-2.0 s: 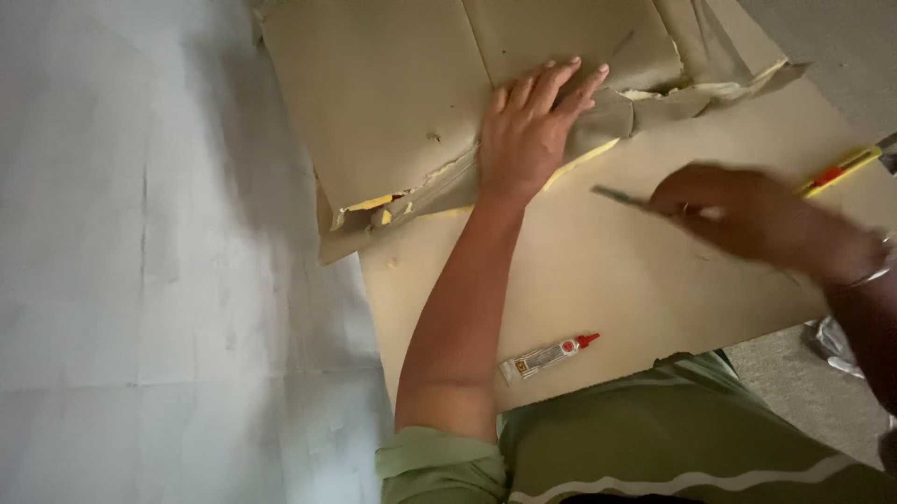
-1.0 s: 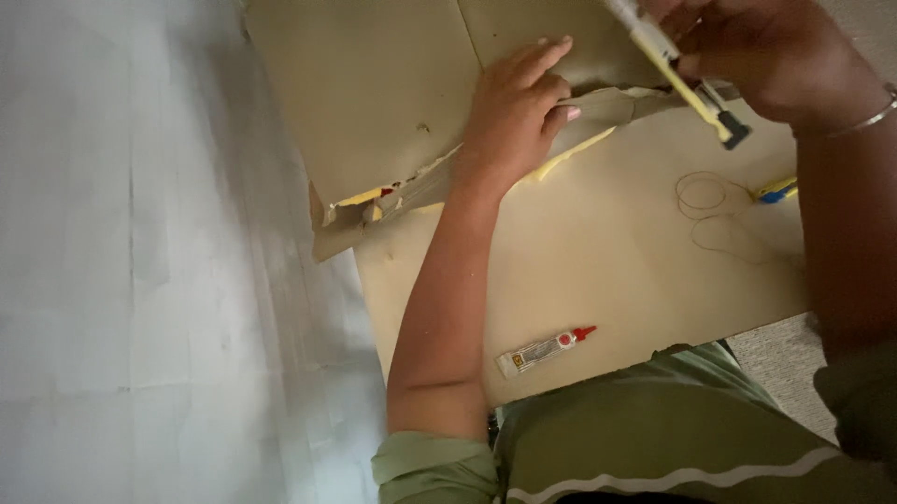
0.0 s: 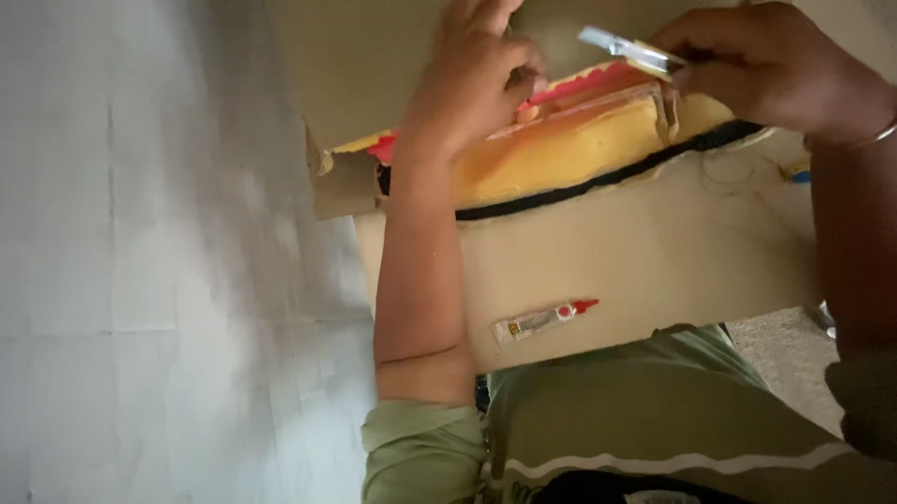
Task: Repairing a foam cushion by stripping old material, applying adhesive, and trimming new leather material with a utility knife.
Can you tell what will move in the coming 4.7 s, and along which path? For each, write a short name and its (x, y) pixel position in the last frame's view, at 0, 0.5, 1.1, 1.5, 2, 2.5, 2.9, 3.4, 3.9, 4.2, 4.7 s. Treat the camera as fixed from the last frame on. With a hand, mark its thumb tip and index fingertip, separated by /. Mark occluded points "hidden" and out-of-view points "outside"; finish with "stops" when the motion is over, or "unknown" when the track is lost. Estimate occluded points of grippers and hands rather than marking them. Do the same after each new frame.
yellow utility knife: (652, 59) (632, 98) (625, 114) (618, 120) (610, 132) (559, 152) (507, 149) (483, 148) (475, 155) (466, 149) (465, 152)
tan leather cushion cover with foam lining: (547, 84) (544, 81) (531, 80) (527, 85) (538, 64) (528, 85) (531, 90) (513, 96) stops
left hand: (538, 82)/(537, 78) (557, 158)/(559, 100) (542, 171)/(540, 133) (536, 171)/(535, 138) (520, 181)/(520, 162) (450, 190)/(453, 174) (415, 186)/(422, 167) (418, 196)/(420, 179) (417, 186)/(422, 174) stops
right hand: (689, 77)/(659, 55) (657, 117)/(650, 111) (650, 116)/(640, 119) (646, 120)/(618, 110) (643, 137)/(606, 122) (591, 159)/(559, 138) (543, 153)/(518, 142) (523, 144)/(502, 143) (516, 151)/(496, 151) stops

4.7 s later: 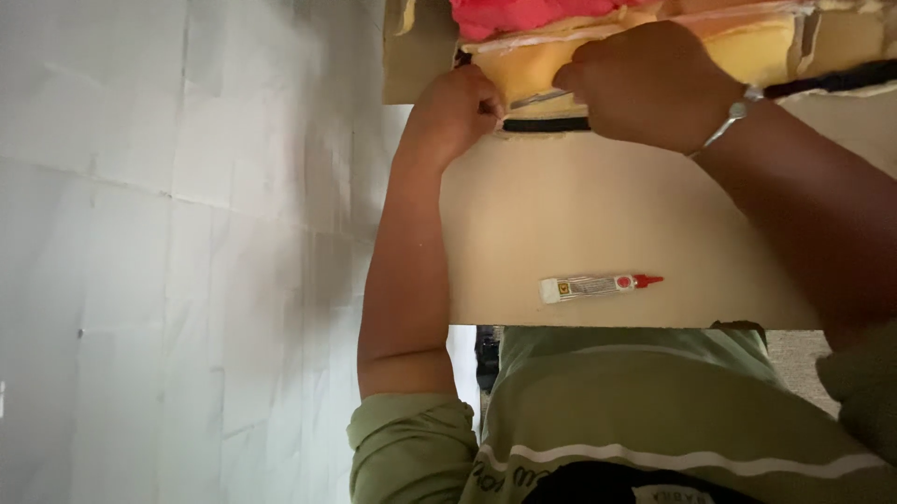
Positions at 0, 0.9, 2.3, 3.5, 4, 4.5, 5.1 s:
yellow utility knife: (562, 92) (574, 92) (579, 99) (568, 100) (575, 105) (565, 107) (593, 89)
right hand: (616, 97)/(590, 96) (626, 96)/(581, 89) (626, 103)/(593, 99) (621, 101)/(570, 97) (621, 106)/(584, 104) (615, 104)/(570, 100) (657, 96)/(612, 89)

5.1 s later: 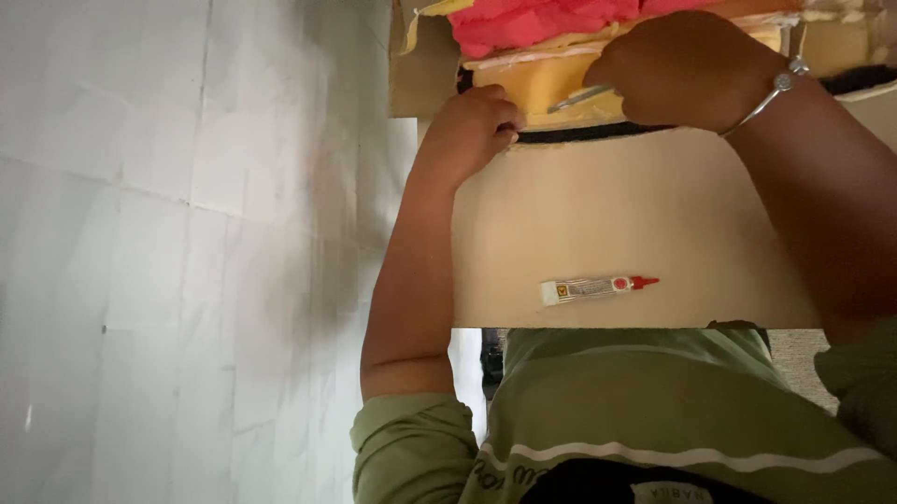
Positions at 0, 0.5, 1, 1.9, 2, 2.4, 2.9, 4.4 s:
yellow utility knife: (593, 91) (570, 103) (565, 110) (577, 103) (575, 104) (584, 105) (619, 60) (623, 93)
left hand: (509, 137)/(513, 131) (508, 140)/(513, 137) (509, 140)/(515, 134) (508, 138)/(521, 136) (507, 138)/(521, 137) (509, 136)/(521, 134) (525, 137)/(544, 128) (533, 133)/(547, 127)
right hand: (656, 97)/(612, 91) (626, 105)/(585, 104) (611, 105)/(579, 106) (627, 102)/(594, 102) (624, 107)/(588, 105) (635, 105)/(603, 99) (663, 63)/(624, 39) (676, 95)/(633, 82)

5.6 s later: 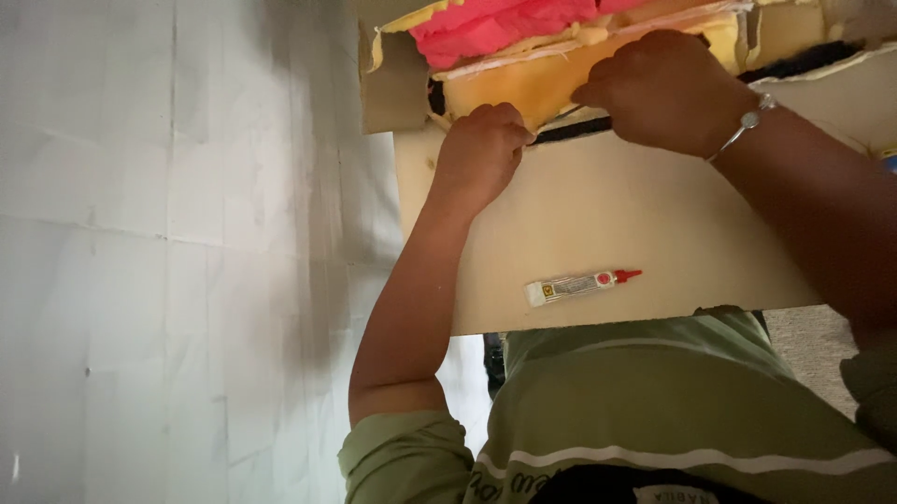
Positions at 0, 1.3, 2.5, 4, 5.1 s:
yellow utility knife: (577, 106) (589, 108) (614, 103) (622, 100) (649, 83)
left hand: (513, 145)/(526, 139) (530, 145)/(538, 137) (551, 155)/(557, 142) (574, 163)/(573, 129) (577, 149)/(577, 129)
right hand: (624, 105)/(586, 97) (643, 110)/(601, 93) (678, 103)/(621, 84) (681, 97)/(638, 81) (707, 85)/(660, 61)

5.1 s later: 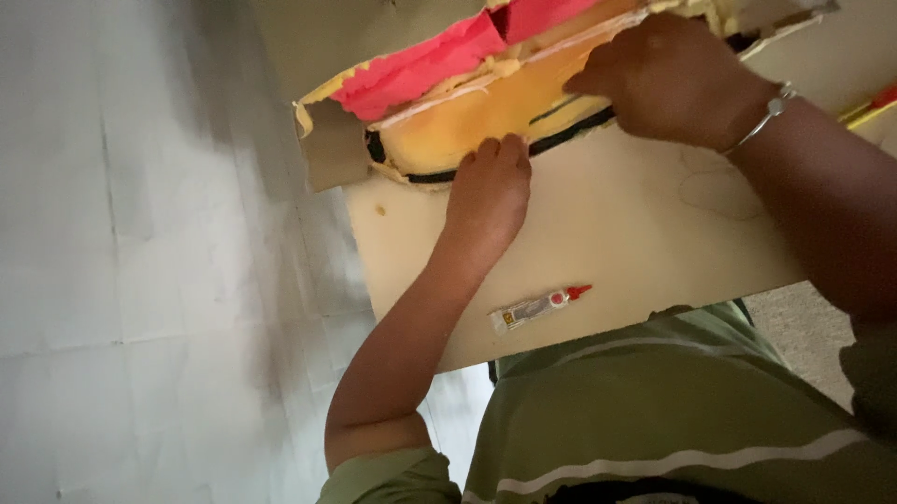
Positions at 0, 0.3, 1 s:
yellow utility knife: (573, 98) (567, 112) (601, 106)
right hand: (626, 93)/(579, 77) (613, 106)/(574, 94) (652, 98)/(620, 90)

